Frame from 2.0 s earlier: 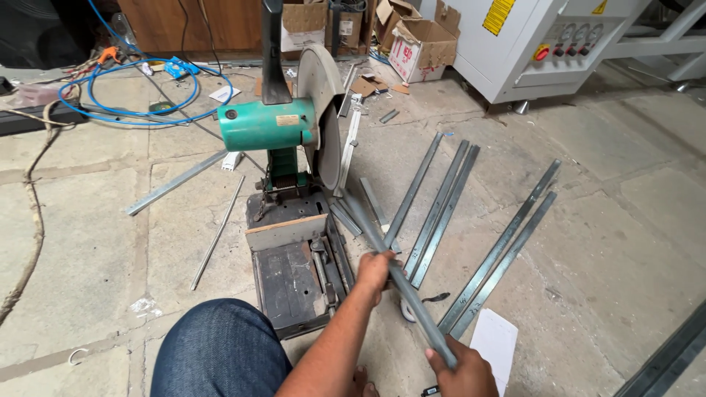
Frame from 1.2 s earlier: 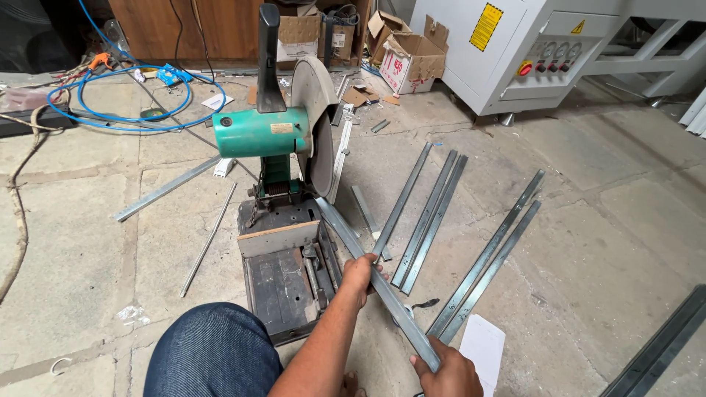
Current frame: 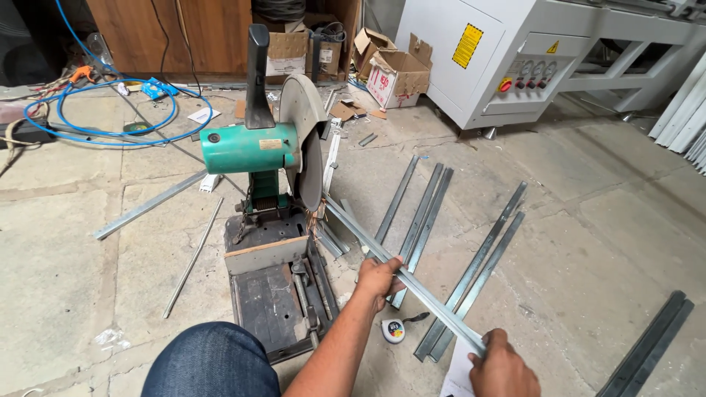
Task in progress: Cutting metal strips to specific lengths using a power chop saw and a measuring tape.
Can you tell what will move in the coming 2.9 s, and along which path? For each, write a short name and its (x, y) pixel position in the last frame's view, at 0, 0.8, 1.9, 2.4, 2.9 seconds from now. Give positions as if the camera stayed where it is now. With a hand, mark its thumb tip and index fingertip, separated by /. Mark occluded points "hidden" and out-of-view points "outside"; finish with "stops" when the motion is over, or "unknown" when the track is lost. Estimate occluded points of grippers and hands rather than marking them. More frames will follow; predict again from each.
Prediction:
long galvanized metal strip: (421, 291) (452, 293) (347, 314) (289, 317) outside
left hand: (400, 258)/(399, 264) (416, 256)/(421, 260) (237, 267)/(255, 268) (260, 299)/(293, 285) outside
right hand: (474, 360)/(489, 346) (515, 348)/(521, 334) (395, 347)/(422, 332) (398, 376)/(427, 315) outside

